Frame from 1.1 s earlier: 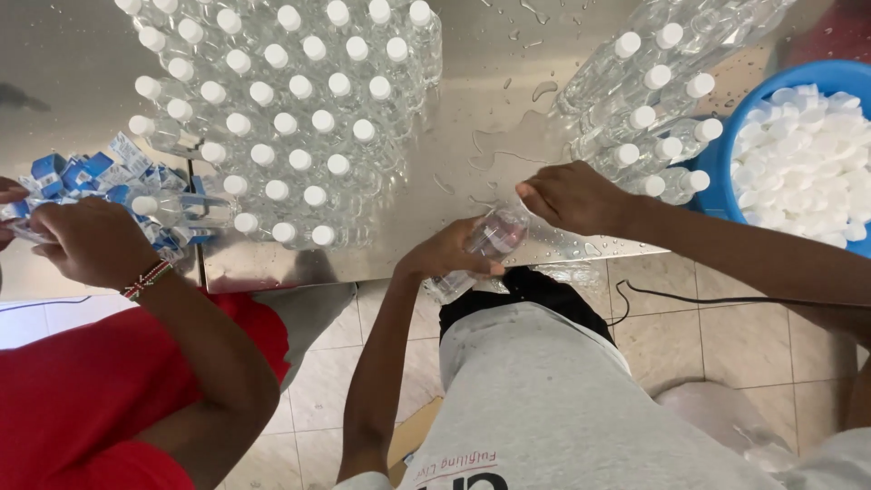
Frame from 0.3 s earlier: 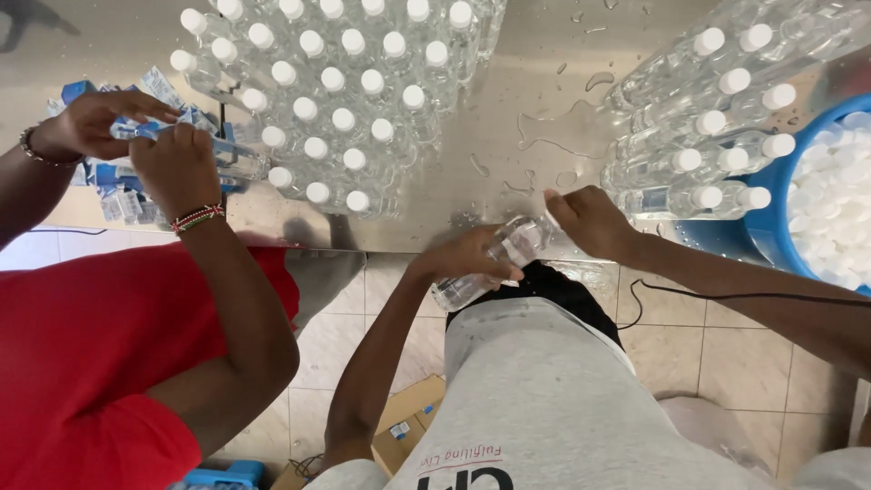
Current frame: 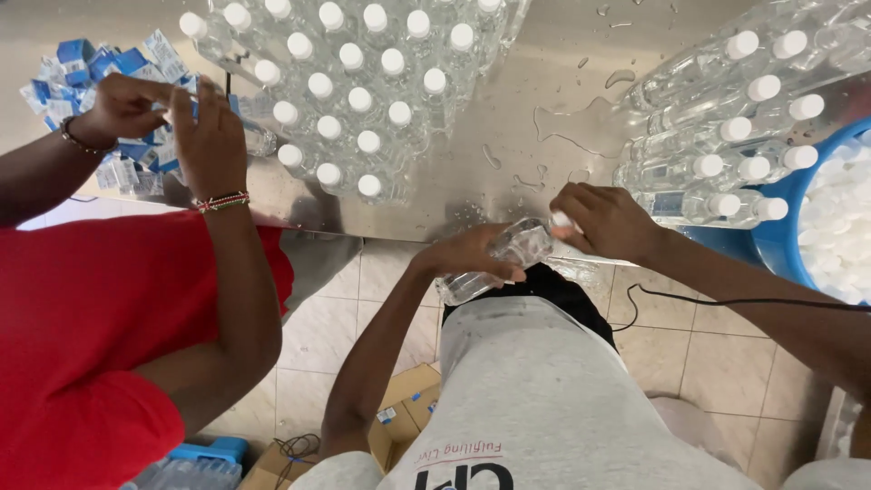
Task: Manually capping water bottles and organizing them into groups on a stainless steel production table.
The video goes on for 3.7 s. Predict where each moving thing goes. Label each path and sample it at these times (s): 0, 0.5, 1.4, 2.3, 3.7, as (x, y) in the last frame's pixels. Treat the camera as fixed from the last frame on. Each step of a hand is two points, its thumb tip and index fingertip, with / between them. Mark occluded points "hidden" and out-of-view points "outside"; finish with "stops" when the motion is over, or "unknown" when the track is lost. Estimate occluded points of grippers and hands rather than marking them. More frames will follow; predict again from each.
clear water bottle with white cap: (504, 257) (493, 226) (411, 172) stops
clear water bottle with white cap: (664, 173) (664, 173) (671, 173) (511, 207) (525, 226)
left hand: (536, 283)/(528, 229) (496, 231)/(508, 198) (457, 203)/(449, 184) (535, 203)/(528, 193) (527, 260)/(528, 215)
right hand: (553, 226)/(562, 212) (539, 193)/(549, 214) (681, 169)/(712, 159) (590, 168)/(586, 160) (579, 215)/(587, 216)

